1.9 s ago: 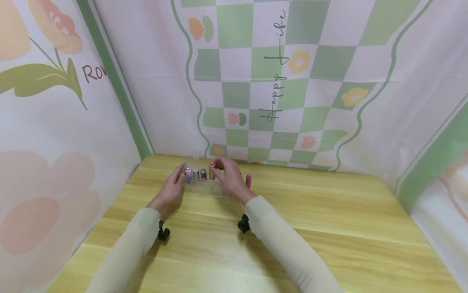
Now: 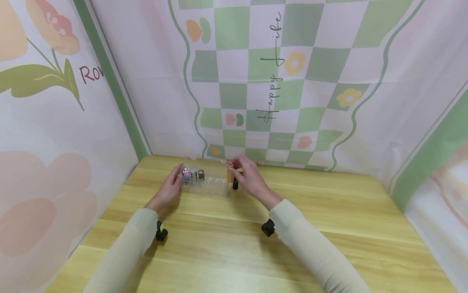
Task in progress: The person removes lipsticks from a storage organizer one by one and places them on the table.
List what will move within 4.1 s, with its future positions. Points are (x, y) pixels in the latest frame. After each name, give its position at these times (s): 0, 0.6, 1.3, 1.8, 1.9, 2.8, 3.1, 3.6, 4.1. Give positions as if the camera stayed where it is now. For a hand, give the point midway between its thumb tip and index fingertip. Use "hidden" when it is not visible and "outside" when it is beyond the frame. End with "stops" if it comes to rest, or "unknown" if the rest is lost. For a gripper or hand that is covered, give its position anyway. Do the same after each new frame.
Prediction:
orange lipstick with pink top: (230, 173) (241, 177) (250, 180) (256, 180) stops
right hand: (239, 168) (249, 172) (259, 173) (266, 174) (267, 175) (266, 177) (267, 175) (269, 176) (263, 177)

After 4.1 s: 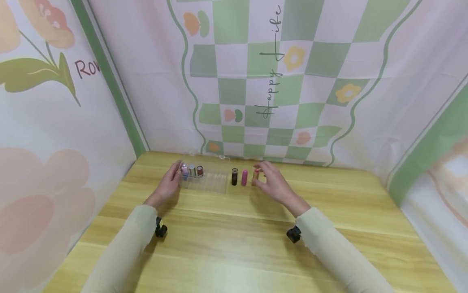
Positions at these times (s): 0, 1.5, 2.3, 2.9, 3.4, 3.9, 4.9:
right hand: (262, 174) (236, 172) (224, 169) (217, 168) (211, 169) stops

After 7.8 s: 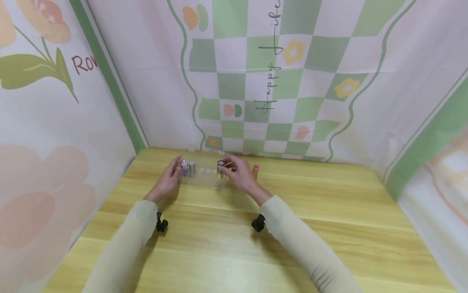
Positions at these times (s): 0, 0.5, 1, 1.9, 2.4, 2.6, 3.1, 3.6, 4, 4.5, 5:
dark red lipstick in clear case: (220, 168) (226, 169) (235, 169) (255, 171) (264, 172) (266, 172) stops
right hand: (229, 165) (234, 165) (242, 167) (264, 168) (273, 168) (276, 169) (279, 168) (278, 170) (277, 172) (280, 172) (284, 170)

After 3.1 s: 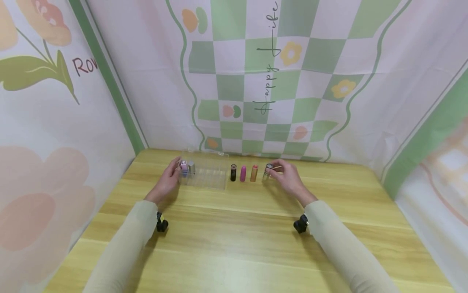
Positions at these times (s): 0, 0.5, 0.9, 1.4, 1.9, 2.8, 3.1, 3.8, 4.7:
right hand: (278, 168) (277, 170) (276, 172) (279, 172) (283, 170) (273, 172) (270, 172) (260, 172) (252, 171)

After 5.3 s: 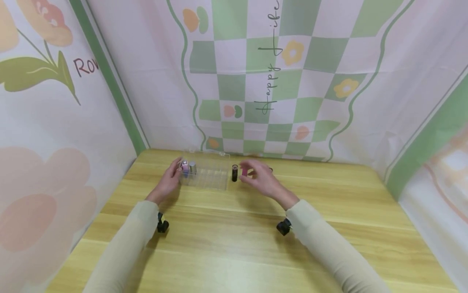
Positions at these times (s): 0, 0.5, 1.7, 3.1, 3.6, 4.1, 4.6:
right hand: (248, 171) (243, 171) (228, 170) (214, 168) (212, 168) (212, 166) (207, 165)

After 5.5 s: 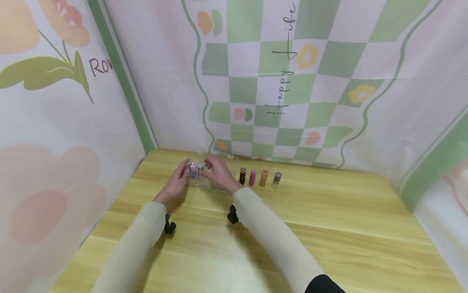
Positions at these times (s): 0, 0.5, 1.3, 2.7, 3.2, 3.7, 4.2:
silver lipstick: (200, 171) (200, 170) (201, 169) (206, 167) (208, 168) (212, 169) (218, 170)
right hand: (211, 167) (209, 169) (209, 168) (213, 164) (216, 167) (219, 168) (225, 168)

